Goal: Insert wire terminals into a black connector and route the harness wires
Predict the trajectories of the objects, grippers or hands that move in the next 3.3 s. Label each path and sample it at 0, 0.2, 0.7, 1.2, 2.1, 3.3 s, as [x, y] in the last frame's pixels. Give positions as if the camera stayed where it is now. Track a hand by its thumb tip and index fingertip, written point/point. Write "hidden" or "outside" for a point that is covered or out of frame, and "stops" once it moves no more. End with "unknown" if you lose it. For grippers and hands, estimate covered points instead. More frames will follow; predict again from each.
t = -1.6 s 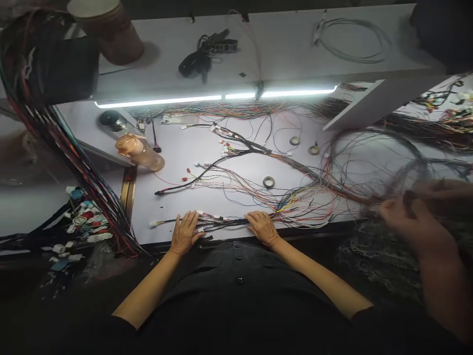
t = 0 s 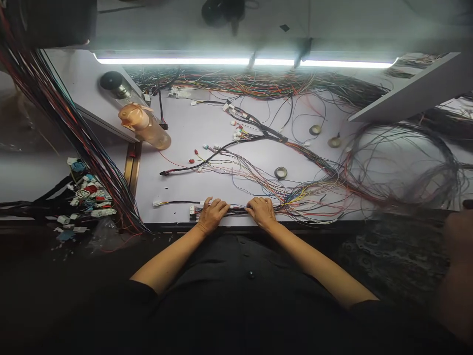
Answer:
left hand: [224, 210]/[231, 205] [224, 213]/[230, 208] [222, 214]/[230, 207] [226, 212]/[230, 204] [238, 180]/[235, 183] [231, 193]/[232, 191]
right hand: [247, 207]/[248, 207] [246, 206]/[248, 208] [240, 206]/[243, 204] [243, 197]/[245, 195] [279, 224]/[277, 219] [285, 211]/[282, 210]

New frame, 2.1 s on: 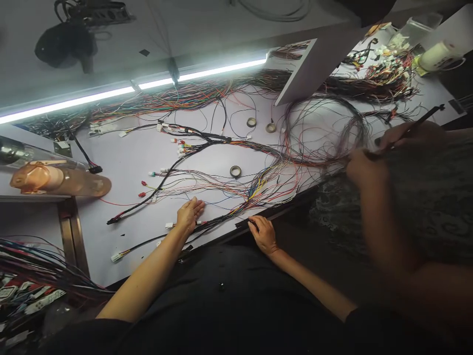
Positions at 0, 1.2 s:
left hand: [198, 197]/[197, 200] [194, 213]/[195, 211]
right hand: [250, 222]/[248, 217] [253, 207]/[252, 206]

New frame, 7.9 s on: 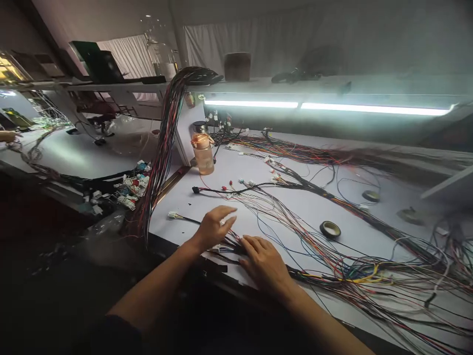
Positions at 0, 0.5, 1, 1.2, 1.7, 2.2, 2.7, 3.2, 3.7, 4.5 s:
wire harness branch with black connector: [197, 190] [198, 187] [203, 172] [203, 174] [201, 175] [200, 178] [199, 179] [200, 179] [198, 172] [196, 169]
left hand: [233, 218]/[237, 211] [198, 179]/[196, 182] [199, 171]/[201, 167] [198, 171]/[201, 167] [197, 172]/[200, 172] [197, 169]/[196, 177] [198, 169]/[197, 177] [200, 171]/[200, 174] [195, 171]/[193, 164] [194, 171]/[191, 163]
right hand: [243, 257]/[240, 237] [246, 254]/[239, 238] [246, 251]/[239, 238] [247, 252]/[240, 238] [248, 253]/[240, 238] [248, 253]/[241, 239] [248, 252]/[241, 238] [248, 253]/[241, 238] [247, 252]/[239, 239] [257, 185]/[258, 181]

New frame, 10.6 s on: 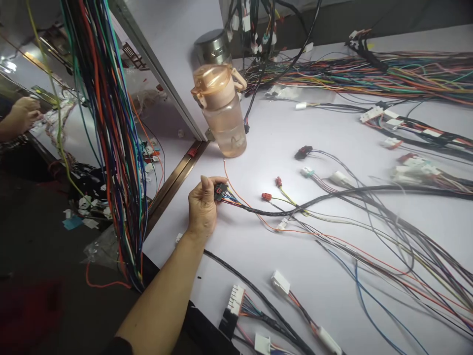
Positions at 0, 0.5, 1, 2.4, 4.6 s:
left hand: [206, 177]/[225, 183] [224, 176]/[224, 181] [219, 183]/[225, 190] outside outside

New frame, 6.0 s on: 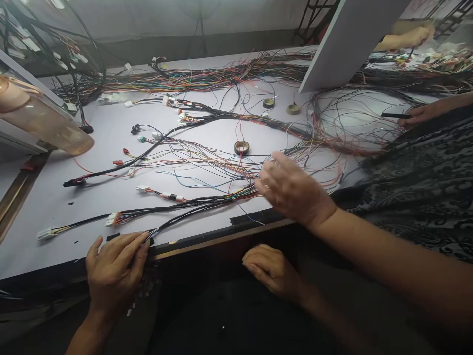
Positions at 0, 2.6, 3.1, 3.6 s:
left hand: [145, 245]/[148, 234] [145, 245]/[148, 237] [172, 236]/[176, 227] [219, 209]/[222, 208]
right hand: [255, 239]/[241, 245] [245, 228]/[239, 241] [244, 216]/[249, 194] [234, 215]/[226, 218]

